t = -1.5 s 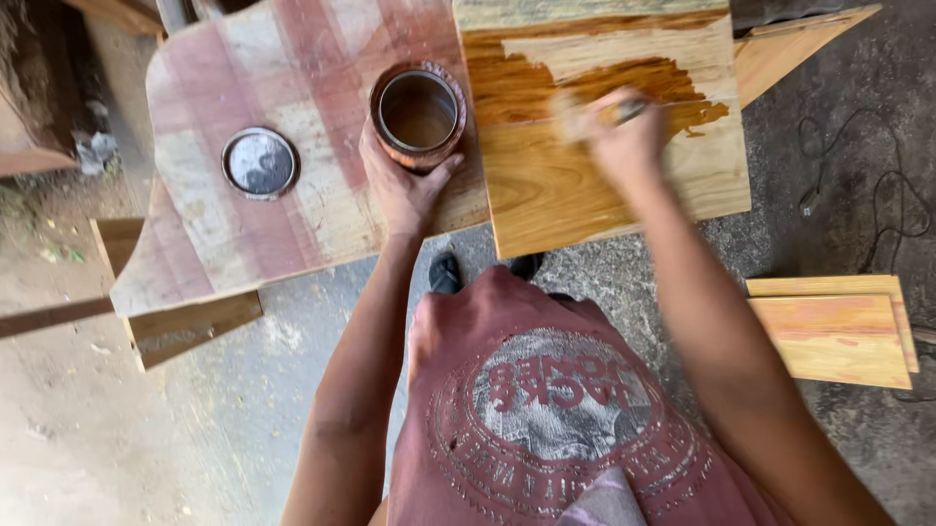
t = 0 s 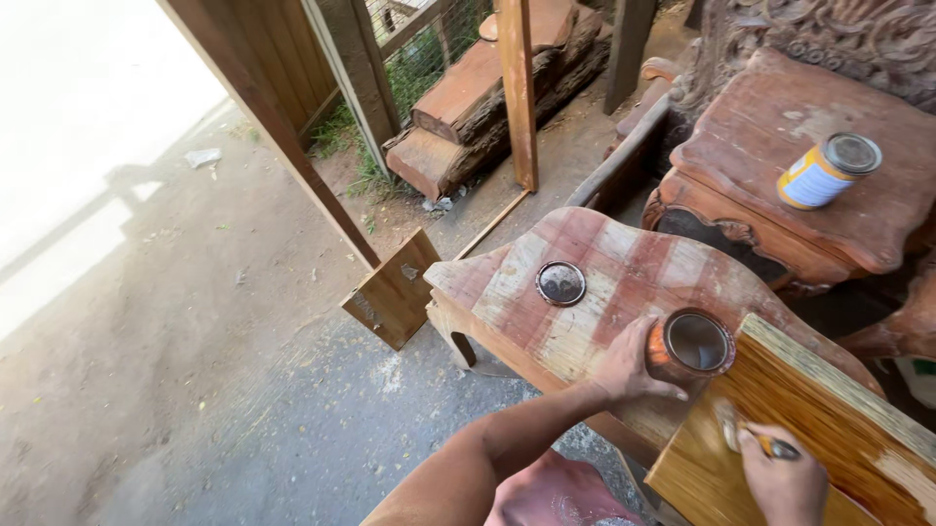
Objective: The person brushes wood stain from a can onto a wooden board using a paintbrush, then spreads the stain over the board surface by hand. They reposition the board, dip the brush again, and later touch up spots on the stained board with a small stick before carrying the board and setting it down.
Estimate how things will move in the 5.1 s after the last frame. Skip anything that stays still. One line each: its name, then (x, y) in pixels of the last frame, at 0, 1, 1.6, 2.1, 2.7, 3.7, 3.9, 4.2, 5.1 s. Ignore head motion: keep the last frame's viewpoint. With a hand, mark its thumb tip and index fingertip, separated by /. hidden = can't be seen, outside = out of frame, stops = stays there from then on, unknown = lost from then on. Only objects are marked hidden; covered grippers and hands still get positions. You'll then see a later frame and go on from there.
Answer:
orange can of wood stain: (687, 348) (719, 412) (724, 434) (722, 400) (749, 458) outside outside outside (771, 521)
paintbrush with orange and black handle: (755, 437) (875, 519) (749, 450) (846, 518) outside outside outside outside outside
left hand: (685, 399)/(654, 310) (698, 450)/(708, 371) (695, 472)/(713, 386) (715, 450)/(704, 355) (755, 515)/(727, 420) outside/(759, 489) outside/(762, 489) outside/(765, 491) outside/(743, 480)
right hand: (743, 432)/(750, 429) (868, 505)/(885, 509) (720, 431)/(738, 435) (871, 499)/(872, 500) outside (905, 522)/(897, 525) (850, 522)/outside outside outside

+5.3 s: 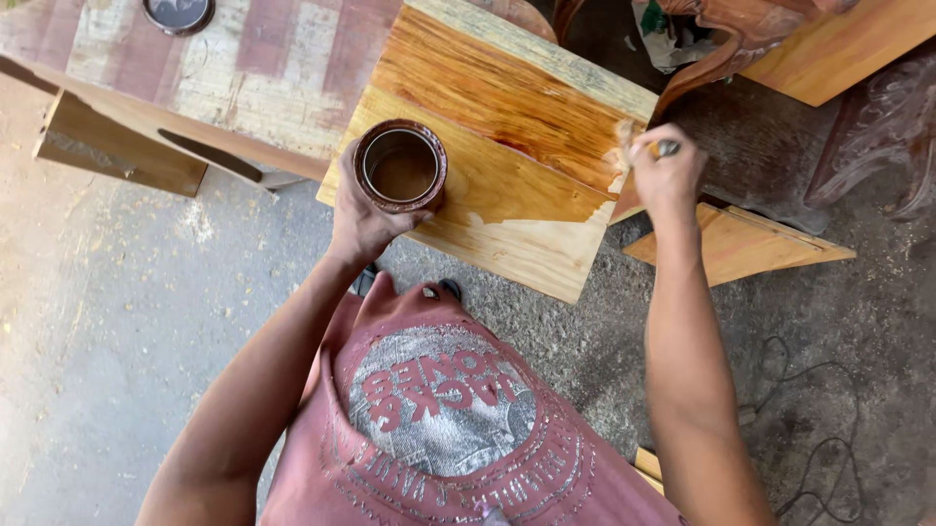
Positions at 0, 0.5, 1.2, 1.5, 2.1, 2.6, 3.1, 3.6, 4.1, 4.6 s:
orange can of wood stain: (401, 167) (399, 168) (383, 158) (324, 150) (240, 156) (285, 152) (378, 163) (374, 173) (364, 174) (347, 173)
paintbrush with orange and black handle: (643, 149) (642, 193) (604, 254) (450, 225) (393, 245) (430, 261) (538, 286) (605, 248) (632, 278) (487, 299)
left hand: (433, 214)/(372, 139) (436, 218)/(373, 141) (410, 207)/(353, 131) (350, 203)/(278, 119) (244, 200)/(170, 118) (279, 199)/(227, 107) (370, 213)/(343, 126) (371, 226)/(343, 138) (368, 228)/(341, 137) (367, 231)/(331, 136)
right hand: (643, 140)/(642, 139) (636, 195)/(636, 188) (573, 236)/(578, 248) (451, 224)/(457, 229) (387, 245)/(393, 244) (419, 258)/(427, 259) (528, 287)/(534, 288) (599, 254)/(603, 254) (621, 272)/(628, 267) (486, 305)/(490, 305)

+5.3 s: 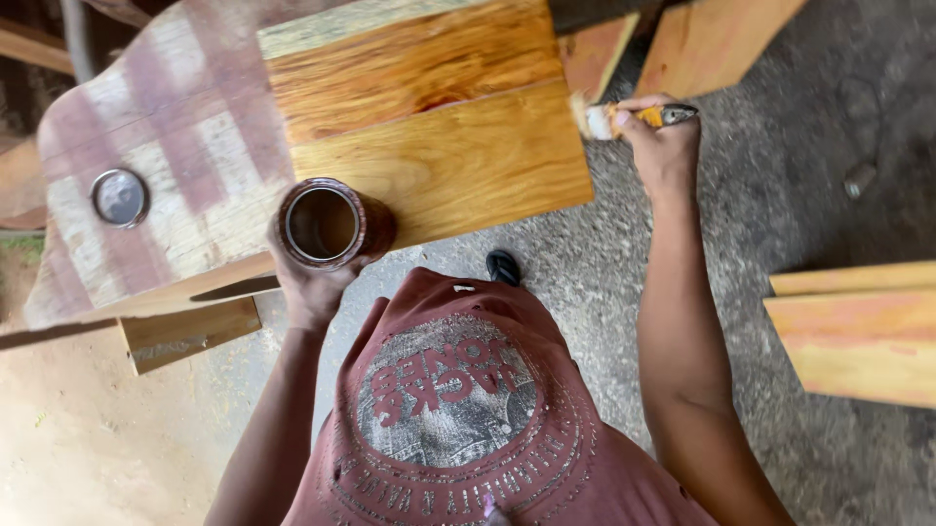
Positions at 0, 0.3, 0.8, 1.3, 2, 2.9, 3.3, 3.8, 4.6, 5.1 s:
orange can of wood stain: (333, 224) (272, 246) (105, 404) outside (74, 202) (35, 186) stops
round metal can lid: (118, 197) (118, 197) (118, 197) (118, 197) (118, 197) (164, 196) (53, 178) (188, 180) (198, 170) (202, 171)
paintbrush with orange and black handle: (632, 118) (436, 148) (436, 45) (302, 153) (482, 230) (326, 233) (311, 232) (211, 203) (136, 158) (160, 155)
left hand: (376, 257)/(290, 201) (349, 266)/(253, 238) (247, 360)/(161, 376) (187, 328)/(108, 334) (242, 217)/(136, 176) (180, 230)/(155, 154) (99, 203)/outside (203, 232)/(146, 169) (223, 214)/(178, 168) (222, 218)/(167, 160)
right hand: (622, 118)/(625, 111) (429, 155)/(436, 155) (420, 51)/(423, 60) (302, 167)/(298, 163) (469, 222)/(478, 217) (319, 237)/(332, 221) (302, 237)/(320, 222) (212, 226)/(206, 201) (158, 182)/(117, 158) (177, 181)/(145, 156)

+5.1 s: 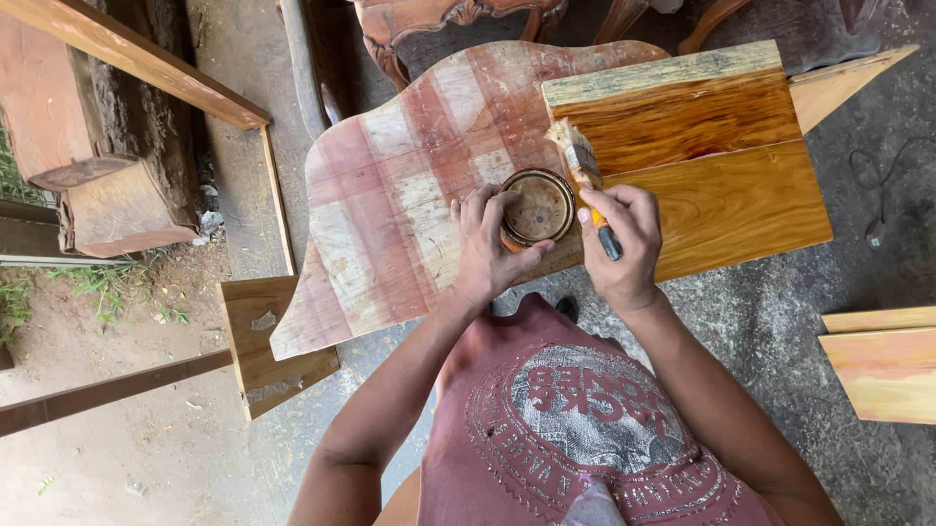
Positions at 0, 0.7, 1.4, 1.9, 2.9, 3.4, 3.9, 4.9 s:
orange can of wood stain: (532, 213) (532, 213) (531, 210) (538, 205) (895, 294) outside outside (779, 8)
round metal can lid: (535, 206) (536, 206) (531, 206) (530, 206) (777, 277) outside outside (755, 16)
paintbrush with orange and black handle: (588, 190) (572, 200) (557, 200) (541, 191) (873, 251) outside outside outside
left hand: (548, 250)/(513, 194) (551, 255)/(506, 178) (532, 222)/(504, 189) (453, 253)/(438, 231) (565, 266)/(546, 240) (834, 268)/(828, 234) (868, 138)/(860, 105) (935, 141)/(899, 130)
right hand: (581, 213)/(585, 190) (572, 222)/(570, 198) (561, 234)/(545, 209) (505, 237)/(578, 160) (716, 304)/(838, 208) outside outside (744, 45)/outside

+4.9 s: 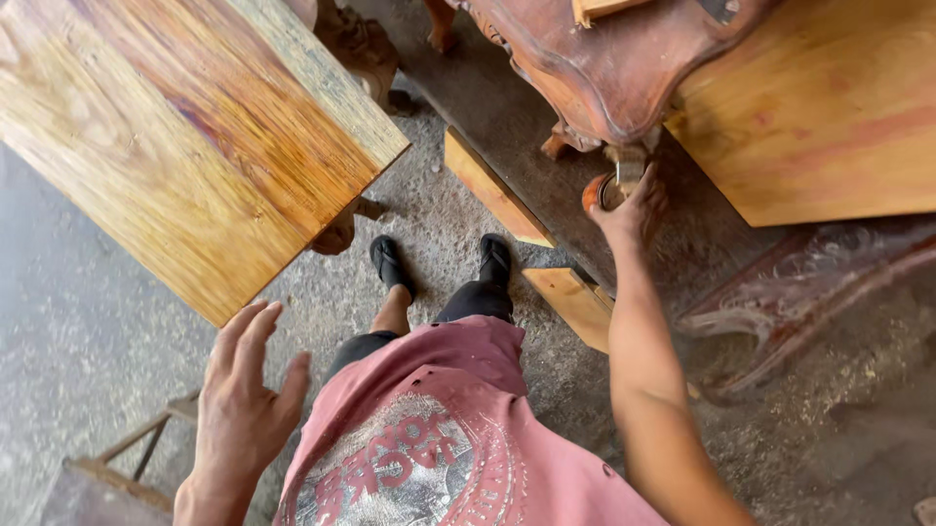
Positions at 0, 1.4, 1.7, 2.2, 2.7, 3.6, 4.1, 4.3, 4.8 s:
orange can of wood stain: (605, 196) hidden hidden (595, 107) stops
paintbrush with orange and black handle: (630, 171) hidden hidden (613, 95) stops
small round whitish pad: hidden hidden (504, 228) (598, 169) (614, 141) stops
left hand: (302, 357)/(274, 306) (350, 346)/(306, 273) (352, 348)/(311, 285) (413, 331)/(399, 294) (419, 236)/(435, 255) (382, 271)/(344, 217) (275, 324)/(246, 302) (278, 323)/(225, 292) (293, 308)/(246, 259)
right hand: (589, 202)/(661, 154) outside (513, 226)/(516, 209) (588, 189)/(595, 200) (386, 413)/(339, 351) (544, 405)/(418, 353) (471, 271)/(463, 238) (453, 285)/(444, 250) (404, 325)/(404, 285)

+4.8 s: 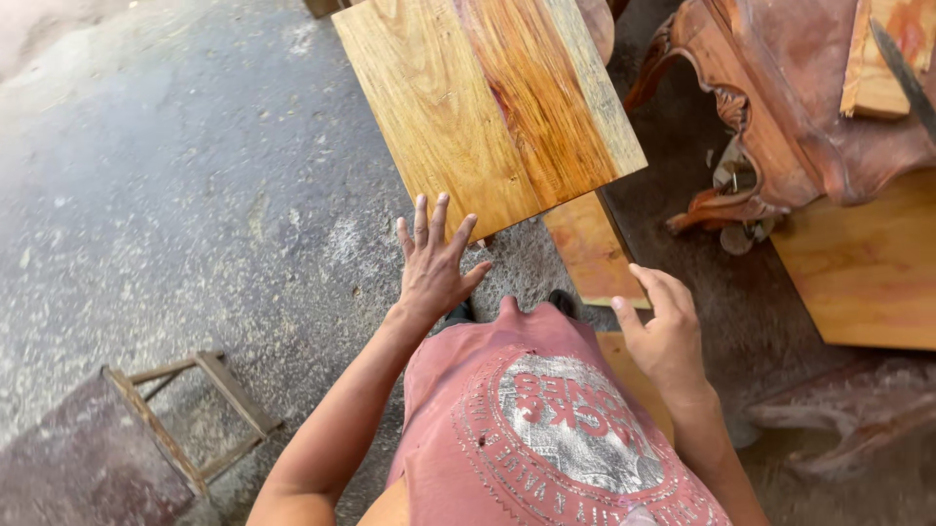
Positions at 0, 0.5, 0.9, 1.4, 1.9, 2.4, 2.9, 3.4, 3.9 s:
left hand: (489, 268)/(473, 216) (540, 135)/(524, 83) (503, 203)/(504, 145) (484, 44)/outside (568, 116)/(591, 91) (441, 65)/(429, 15) (386, 85)/(381, 55) (445, 70)/(454, 26) (469, 57)/outside
right hand: (618, 301)/(634, 268) (591, 334)/(616, 303) (546, 286)/(569, 257) (447, 254)/(479, 234) (448, 272)/(487, 260) (452, 256)/(489, 241) (412, 225)/(458, 199) (426, 227)/(466, 214) (426, 229)/(462, 212)

